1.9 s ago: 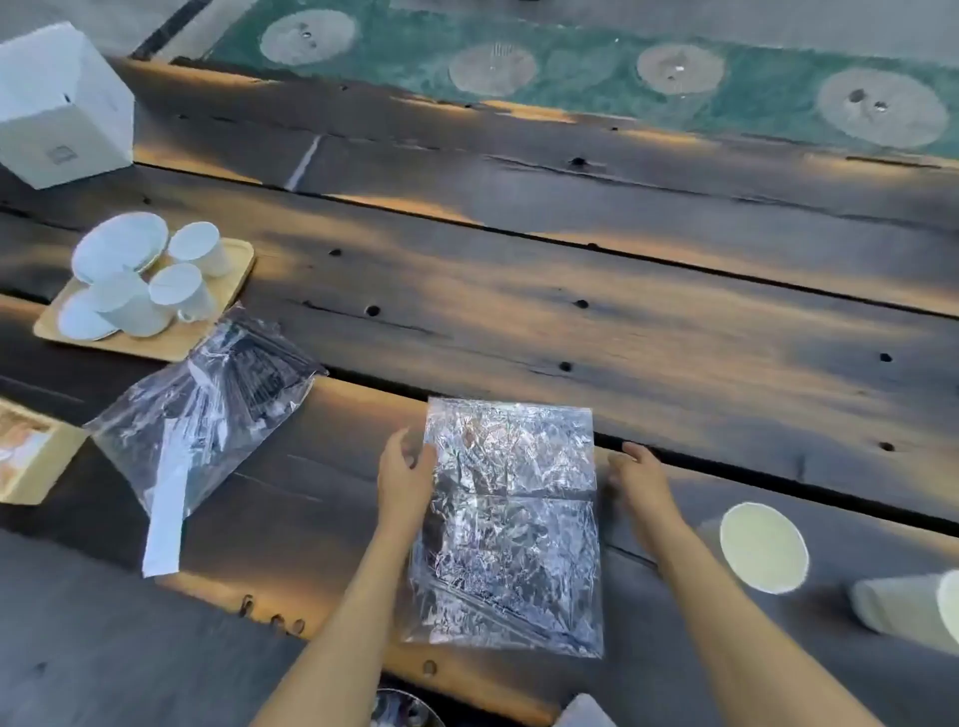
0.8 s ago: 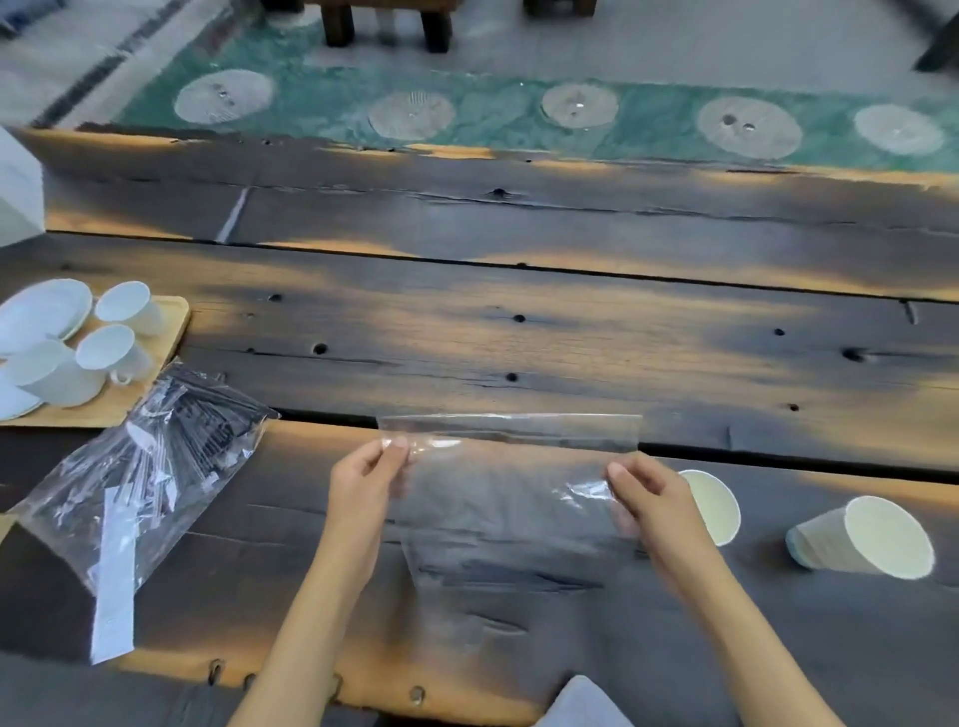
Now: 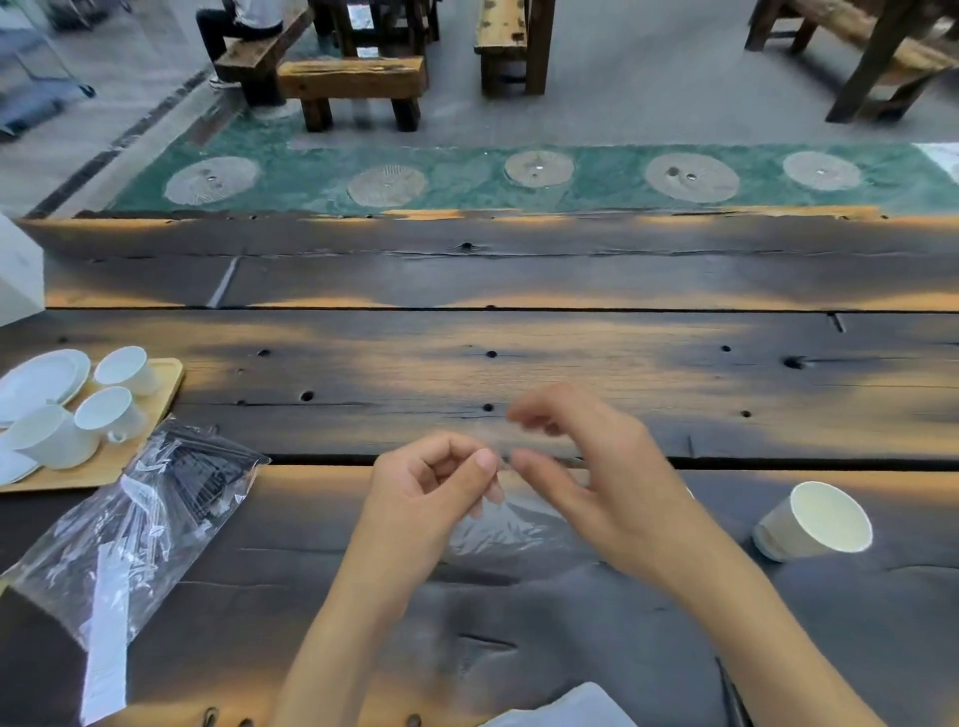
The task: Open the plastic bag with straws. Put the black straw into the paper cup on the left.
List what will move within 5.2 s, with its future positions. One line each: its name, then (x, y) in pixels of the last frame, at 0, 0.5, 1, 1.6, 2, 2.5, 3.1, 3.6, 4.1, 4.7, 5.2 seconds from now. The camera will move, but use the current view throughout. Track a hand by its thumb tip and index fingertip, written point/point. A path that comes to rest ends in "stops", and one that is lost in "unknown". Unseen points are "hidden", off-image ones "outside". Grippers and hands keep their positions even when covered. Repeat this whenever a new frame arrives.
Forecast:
clear plastic bag: (524, 525) (560, 581) (551, 564) (587, 563) (545, 512) (554, 512) (543, 527) (566, 339) (633, 417) (569, 449) (569, 487)
bunch of black straws: (494, 574) (514, 617) (504, 621) (522, 603) (547, 584) (568, 590) (608, 620) (538, 479) (483, 471) (431, 468) (425, 483)
bunch of transparent-wrapped straws: (498, 564) (513, 609) (509, 615) (522, 593) (547, 576) (569, 584) (608, 614) (545, 475) (472, 455) (422, 460) (419, 475)
left hand: (494, 452)/(499, 477) (486, 478)/(499, 486) (485, 510)/(485, 507) (450, 435)/(464, 454) (386, 409)/(406, 422) (494, 441)/(472, 402) (476, 392)/(493, 381) (511, 474)/(492, 470) (497, 480)/(469, 459) (444, 484)/(422, 451) (441, 492)/(421, 467)
right hand: (515, 449)/(509, 427) (489, 491)/(499, 477) (542, 448)/(546, 470) (697, 438)/(684, 409) (642, 468)/(638, 496) (616, 449)/(623, 487) (622, 461)/(626, 503) (675, 346)/(659, 368) (900, 354)/(895, 307) (709, 385)/(711, 389) (708, 425)/(717, 435)

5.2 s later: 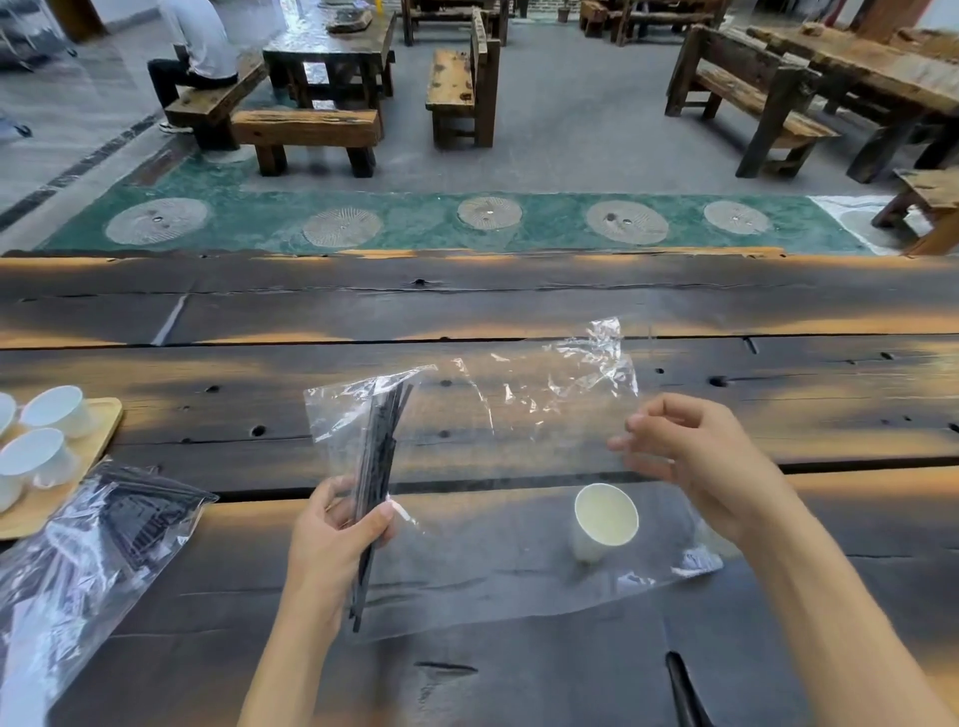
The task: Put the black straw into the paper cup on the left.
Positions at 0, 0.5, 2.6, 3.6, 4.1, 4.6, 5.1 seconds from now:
clear plastic bag: (509, 487) (525, 530) (583, 573) (349, 512) (325, 539) stops
bunch of black straws: (376, 495) (373, 510) (461, 545) (529, 465) (492, 581) (481, 579) (485, 577)
bunch of transparent-wrapped straws: (370, 487) (367, 502) (466, 534) (544, 453) (491, 563) (494, 555) (493, 546)
left hand: (393, 506)/(373, 484) (391, 526)/(378, 497) (403, 487)/(413, 501) (291, 607)/(301, 598) (301, 633)/(300, 631) (281, 648)/(281, 629) (488, 591)/(468, 585)
right hand: (627, 426)/(634, 433) (640, 451)/(588, 462) (489, 494)/(491, 503) (551, 444)/(555, 452) (485, 537)/(492, 541) (521, 543)/(516, 549) (512, 578)/(509, 577)

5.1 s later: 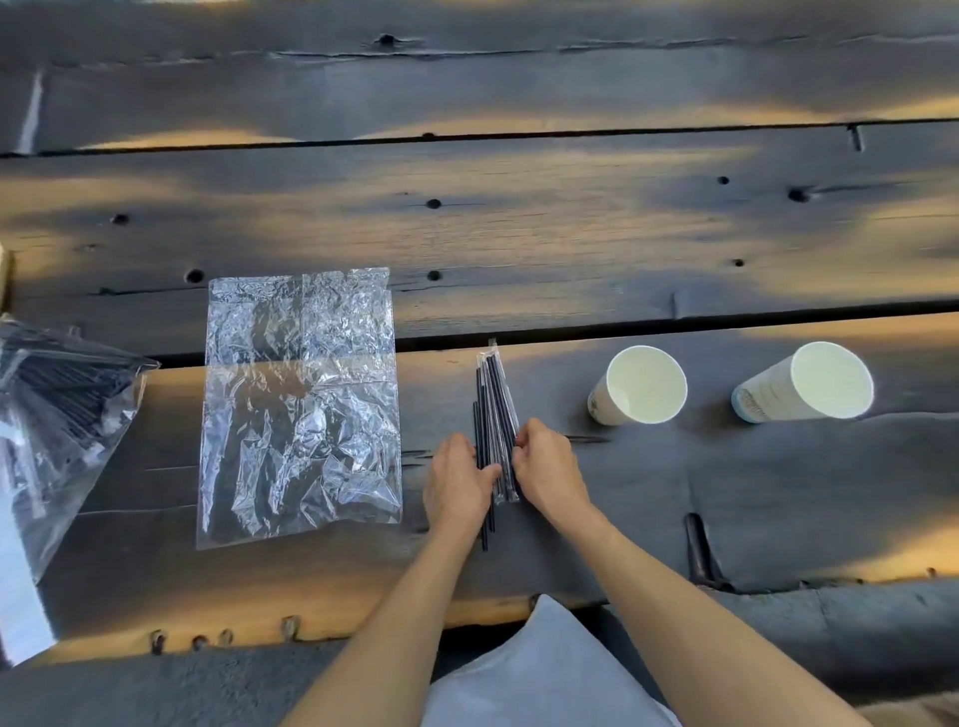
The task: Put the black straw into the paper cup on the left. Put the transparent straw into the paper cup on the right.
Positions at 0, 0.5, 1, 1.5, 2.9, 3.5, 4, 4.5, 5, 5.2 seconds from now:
bunch of black straws: (491, 447) (473, 453) (479, 447) (501, 431) (561, 439) (582, 414) (728, 382) (672, 379) stops
left hand: (495, 461)/(472, 455) (467, 461)/(457, 473) (481, 448)/(487, 450) (513, 430)/(523, 443) (552, 501)/(561, 527) (543, 457)/(562, 482) (464, 449)/(462, 440) (460, 441)/(450, 426) (467, 422)/(473, 410) (479, 420)/(491, 401)
right hand: (523, 450)/(519, 449) (531, 453)/(532, 449) (517, 449)/(519, 449) (502, 473)/(504, 457) (596, 335)/(571, 381) (583, 403)/(588, 410) (750, 363)/(749, 368) (718, 339)/(720, 337) (537, 412)/(524, 414) (506, 412)/(499, 415)

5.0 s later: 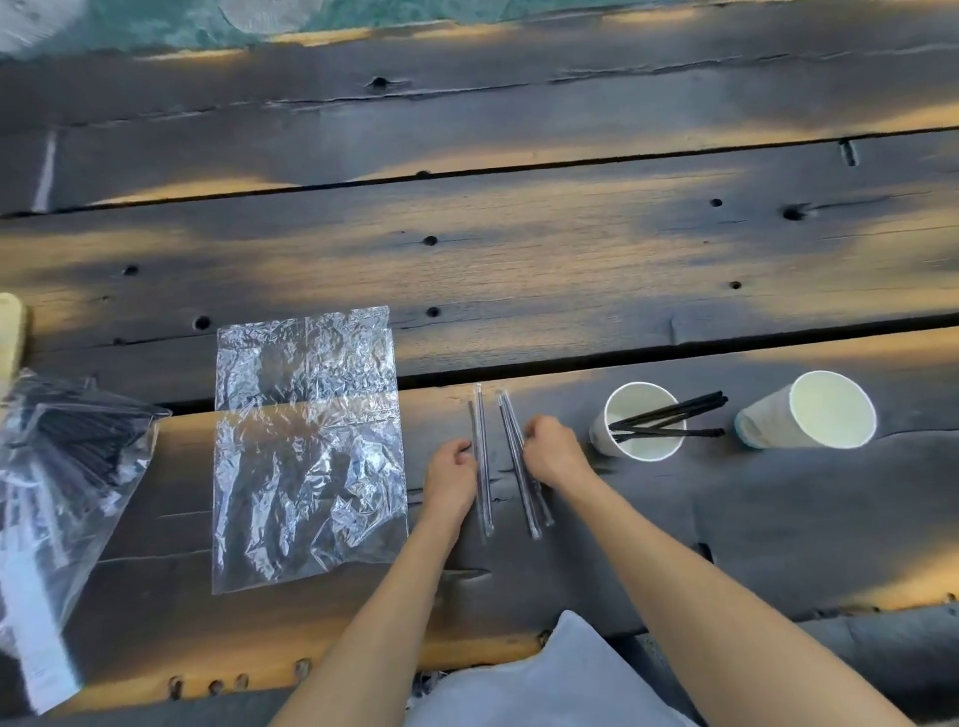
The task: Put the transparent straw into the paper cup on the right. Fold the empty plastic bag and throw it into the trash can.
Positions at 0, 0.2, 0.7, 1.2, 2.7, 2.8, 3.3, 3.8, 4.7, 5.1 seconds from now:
clear plastic bag: (309, 445) (309, 445) (309, 445) (309, 445) (309, 445) (309, 445) (309, 445) (309, 445) (401, 417) (406, 422)
bunch of transparent-wrapped straws: (503, 462) (497, 464) (502, 486) (502, 494) (893, 410) (861, 414) (827, 405) stops
left hand: (468, 459)/(474, 444) (480, 457)/(491, 437) (484, 483)/(508, 472) (503, 469)/(511, 484) (641, 542)/(589, 467) (642, 541)/(590, 466) (624, 528)/(579, 469) (354, 569)/(321, 542) (401, 549)/(393, 512) (289, 408)/(274, 395)
right hand: (536, 448)/(523, 449) (506, 448)/(499, 450) (485, 460)/(500, 463) (497, 460)/(503, 466) (930, 395)/(915, 409) (886, 403)/(875, 417) (937, 369)/(933, 330) (464, 510)/(454, 508) (536, 485)/(541, 493) (478, 333)/(476, 322)

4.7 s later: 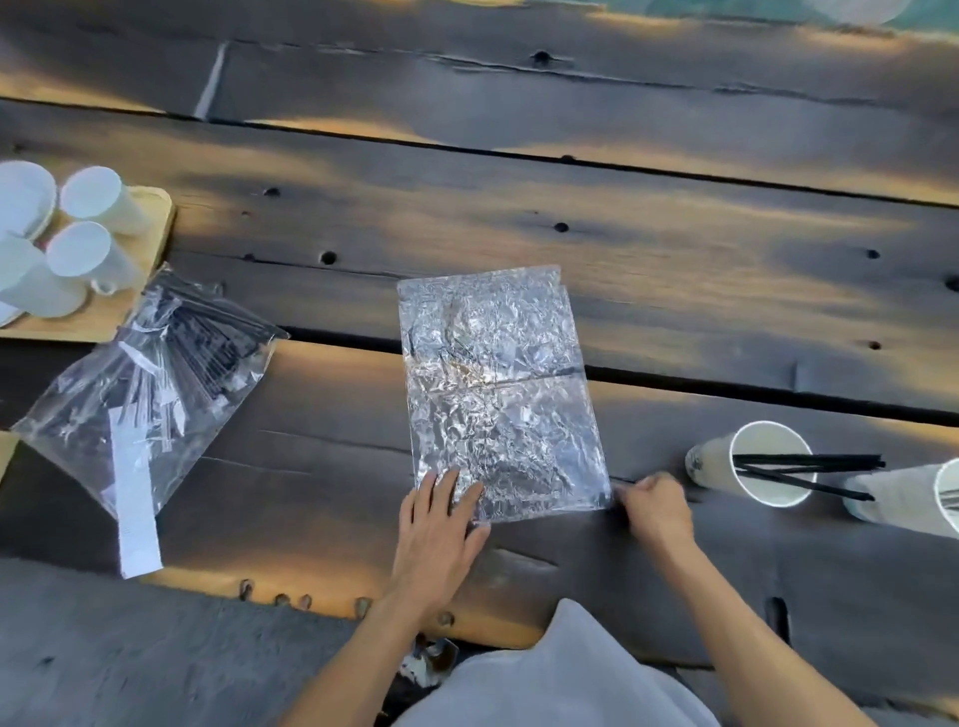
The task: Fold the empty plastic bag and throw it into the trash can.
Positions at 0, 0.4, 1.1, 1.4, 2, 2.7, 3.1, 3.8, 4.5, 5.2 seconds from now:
clear plastic bag: (499, 394) (498, 399) (494, 396) (504, 432) (508, 460) (510, 454) (502, 460) (527, 468) stops
left hand: (483, 521)/(477, 484) (402, 358)/(388, 343) (398, 347)/(404, 342) (395, 376)/(400, 366) (386, 462)/(397, 456) (490, 511)/(505, 511) (421, 497)/(438, 508) (490, 419)/(498, 406) (499, 404)/(506, 394) (466, 404)/(473, 403)
right hand: (625, 496)/(631, 505) (601, 332)/(600, 319) (582, 321)/(576, 318) (593, 338)/(595, 334) (606, 427)/(605, 400) (527, 509)/(521, 521) (640, 476)/(627, 479) (617, 452)/(599, 452) (635, 415)/(629, 400) (607, 393)/(575, 423)

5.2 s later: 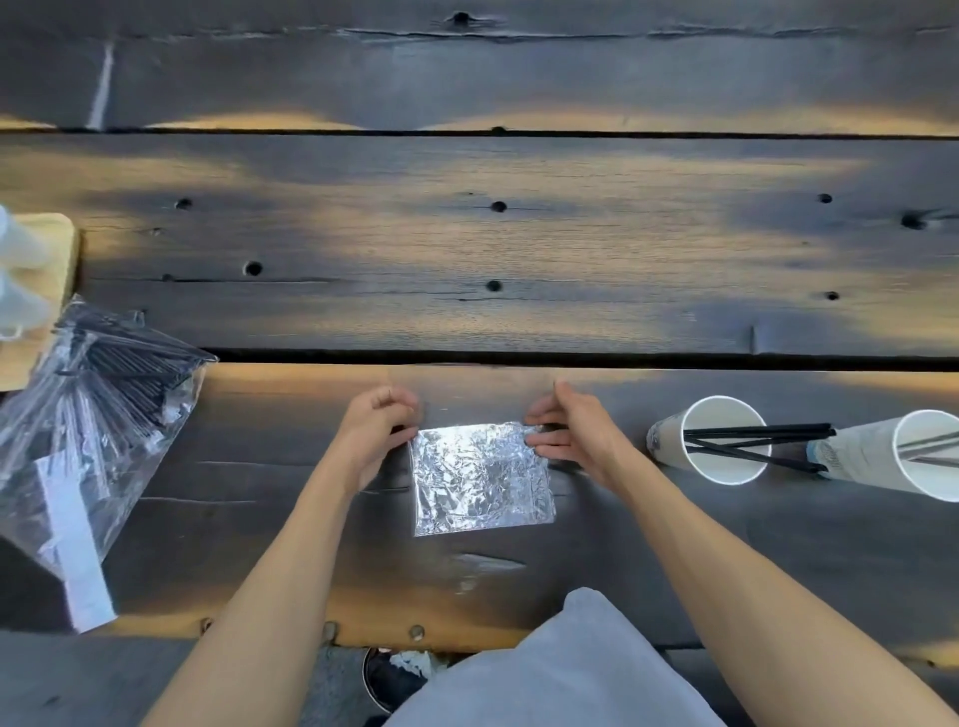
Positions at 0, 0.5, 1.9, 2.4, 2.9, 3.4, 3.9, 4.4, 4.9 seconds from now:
clear plastic bag: (479, 468) (484, 472) (486, 479) (472, 501) (375, 674) outside (425, 673) outside hidden
left hand: (411, 410)/(417, 409) (419, 449)/(417, 427) (436, 480)/(423, 491) (439, 551)/(431, 557) outside outside (474, 684)/(470, 682) outside/(397, 721) outside
right hand: (557, 381)/(529, 416) (540, 426)/(536, 433) (549, 470)/(556, 470) (537, 492)/(538, 492) (416, 617)/(419, 631) (387, 698)/(391, 709) (401, 649)/(402, 659) (368, 688)/(360, 687) (287, 720)/(276, 603)

